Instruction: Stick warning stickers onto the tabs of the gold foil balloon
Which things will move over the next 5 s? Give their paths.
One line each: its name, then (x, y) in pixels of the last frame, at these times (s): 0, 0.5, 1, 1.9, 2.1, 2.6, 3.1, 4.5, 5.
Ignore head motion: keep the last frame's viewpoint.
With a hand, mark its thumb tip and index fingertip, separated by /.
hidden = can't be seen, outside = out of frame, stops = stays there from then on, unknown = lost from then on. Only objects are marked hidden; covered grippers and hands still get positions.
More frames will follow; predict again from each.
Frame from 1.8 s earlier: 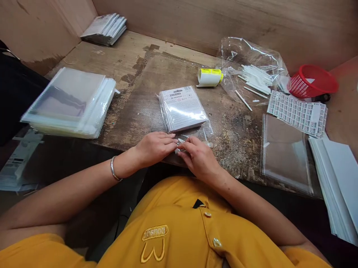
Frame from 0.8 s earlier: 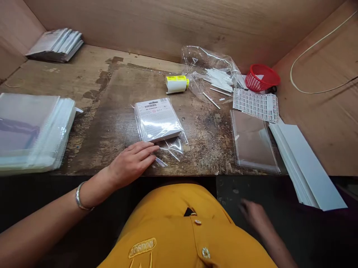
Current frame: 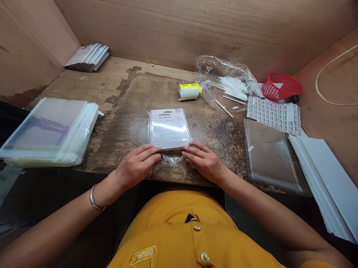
clear bag of balloon packets: (169, 130) (172, 135) (171, 136) (171, 137) stops
roll of yellow stickers: (190, 92) (190, 92) (190, 92) (190, 92) (190, 92) (188, 92) (191, 96) stops
left hand: (155, 160)/(162, 157) (155, 155)/(160, 154) (157, 140)/(152, 146) (154, 160)/(157, 143) (151, 153)/(146, 148) (187, 82)/(185, 86) (189, 89)/(189, 91) (190, 89)/(192, 88) unknown
right hand: (189, 158)/(181, 154) (188, 152)/(183, 152) (187, 139)/(191, 143) (189, 158)/(186, 141) (194, 162)/(194, 141) (195, 83)/(198, 79) (193, 87)/(192, 85) (189, 90)/(187, 89) (190, 88)/(188, 88)

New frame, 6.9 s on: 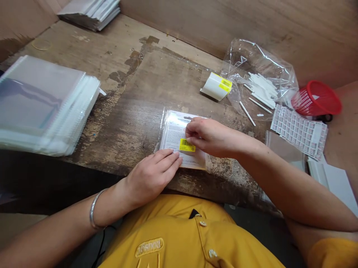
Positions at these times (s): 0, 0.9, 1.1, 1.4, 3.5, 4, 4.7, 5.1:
clear bag of balloon packets: (183, 139) (185, 137) (184, 135) (174, 137) hidden hidden hidden hidden
yellow barcode sticker: (187, 145) (188, 144) (183, 142) (145, 191) hidden hidden hidden hidden
left hand: (173, 168)/(181, 160) (174, 161)/(183, 145) (173, 157)/(175, 137) (140, 207)/(118, 168) (62, 214)/(62, 214) unknown
right hand: (190, 139)/(192, 143) (195, 139)/(203, 123) (207, 131)/(209, 131) unknown

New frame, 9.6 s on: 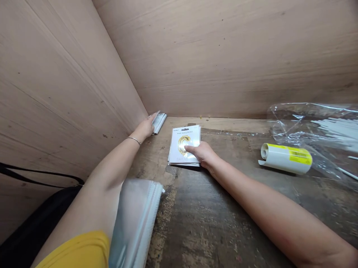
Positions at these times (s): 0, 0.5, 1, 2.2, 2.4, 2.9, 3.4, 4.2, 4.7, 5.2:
stack of white balloon packets: (185, 146) (185, 146) (184, 146) (184, 145) (185, 145) (186, 146) (179, 147) (184, 138) (175, 147) (179, 147)
small bunch of white balloon packets: hidden (158, 121) hidden (157, 118) (161, 110) (188, 139) hidden hidden hidden hidden
right hand: (184, 148)/(185, 144) (183, 148)/(185, 144) (183, 148)/(184, 143) (183, 148)/(184, 143) (183, 148)/(184, 143) (190, 136)/(185, 142) (182, 147)/(181, 140) (185, 153)/(186, 140) (177, 140)/(177, 142) (174, 138)/(176, 138)

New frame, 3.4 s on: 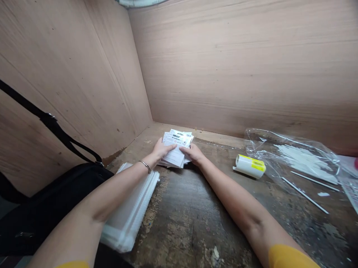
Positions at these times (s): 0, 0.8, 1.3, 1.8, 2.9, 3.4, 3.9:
stack of white balloon packets: (176, 148) (181, 142) (172, 149) (175, 149) (172, 147) stops
left hand: (180, 143)/(173, 136) (177, 146)/(178, 146) (171, 139)/(172, 140) (176, 152)/(175, 148) outside outside outside
right hand: (179, 147)/(179, 142) (180, 152)/(182, 143) (175, 143)/(174, 144) (173, 140)/(175, 140) outside unknown

